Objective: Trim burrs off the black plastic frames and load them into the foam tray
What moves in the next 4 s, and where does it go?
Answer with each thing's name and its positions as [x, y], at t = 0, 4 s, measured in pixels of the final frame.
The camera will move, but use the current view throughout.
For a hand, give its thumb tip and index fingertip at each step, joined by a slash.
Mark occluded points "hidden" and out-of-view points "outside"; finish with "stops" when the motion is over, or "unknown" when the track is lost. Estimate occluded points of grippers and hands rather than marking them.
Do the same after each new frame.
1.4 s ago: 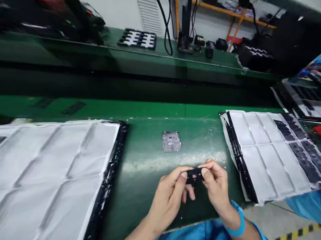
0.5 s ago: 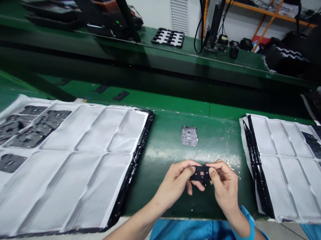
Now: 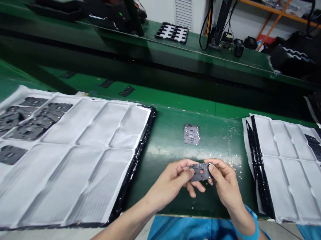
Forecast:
small stack of black plastic frames: [192, 134] [292, 134]
left hand: [201, 170]/[204, 171] [294, 129]/[293, 126]
right hand: [209, 164]/[203, 164] [297, 131]/[300, 128]

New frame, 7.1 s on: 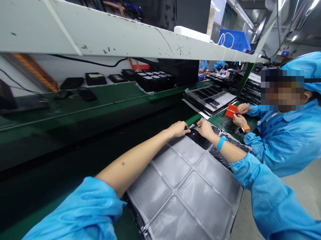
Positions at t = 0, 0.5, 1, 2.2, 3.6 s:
left hand: [189, 132]/[188, 129] [188, 130]/[186, 127] [188, 127]/[184, 125] [226, 175]/[222, 172] [228, 178]/[225, 170]

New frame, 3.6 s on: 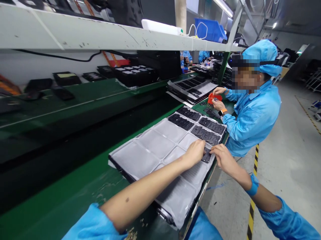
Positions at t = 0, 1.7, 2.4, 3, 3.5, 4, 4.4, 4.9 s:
black plastic frame with gold contacts: hidden [15, 220] [41, 198] outside outside outside outside outside
left hand: [207, 151]/[205, 147] [18, 221]/[6, 220] [54, 199]/[48, 197] outside outside outside outside outside

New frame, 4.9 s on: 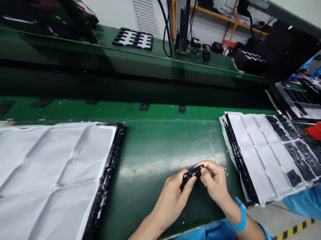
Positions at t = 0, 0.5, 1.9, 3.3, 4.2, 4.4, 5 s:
black plastic frame with gold contacts: [193, 174] [195, 169] [208, 166] [199, 165] [159, 143] stops
black plastic frame: hidden hidden hidden hidden [120, 97] [129, 94] [201, 171]
left hand: [194, 177]/[188, 190] [196, 170]/[190, 183] [200, 167]/[201, 176] [194, 169]/[192, 179] [136, 99]/[129, 95] [154, 99]/[150, 96] [204, 170]/[193, 183]
right hand: [200, 170]/[195, 175] [202, 166]/[197, 169] [216, 165]/[209, 168] [207, 165]/[200, 166] [202, 173]/[192, 171] [204, 171]/[196, 168] [212, 164]/[203, 163]

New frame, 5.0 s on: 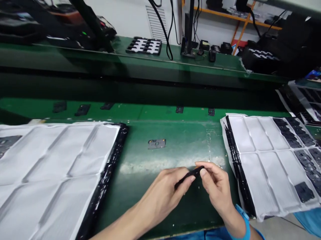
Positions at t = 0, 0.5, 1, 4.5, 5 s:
right hand: [202, 169]/[195, 167] [198, 171]/[192, 170] [197, 175]/[192, 168] [195, 174]/[199, 156] [197, 172]/[189, 169]

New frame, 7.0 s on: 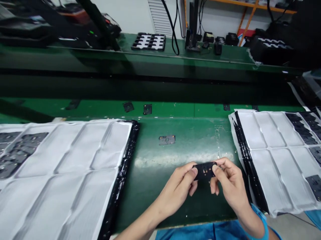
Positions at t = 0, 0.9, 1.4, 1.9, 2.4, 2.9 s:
black plastic frame: [205, 171] [251, 178] outside [311, 185] [279, 182] [273, 184]
right hand: [212, 164]/[212, 170] [255, 172]/[245, 170] outside [316, 180]/[306, 169] [285, 185]/[270, 180] [286, 189]/[265, 181]

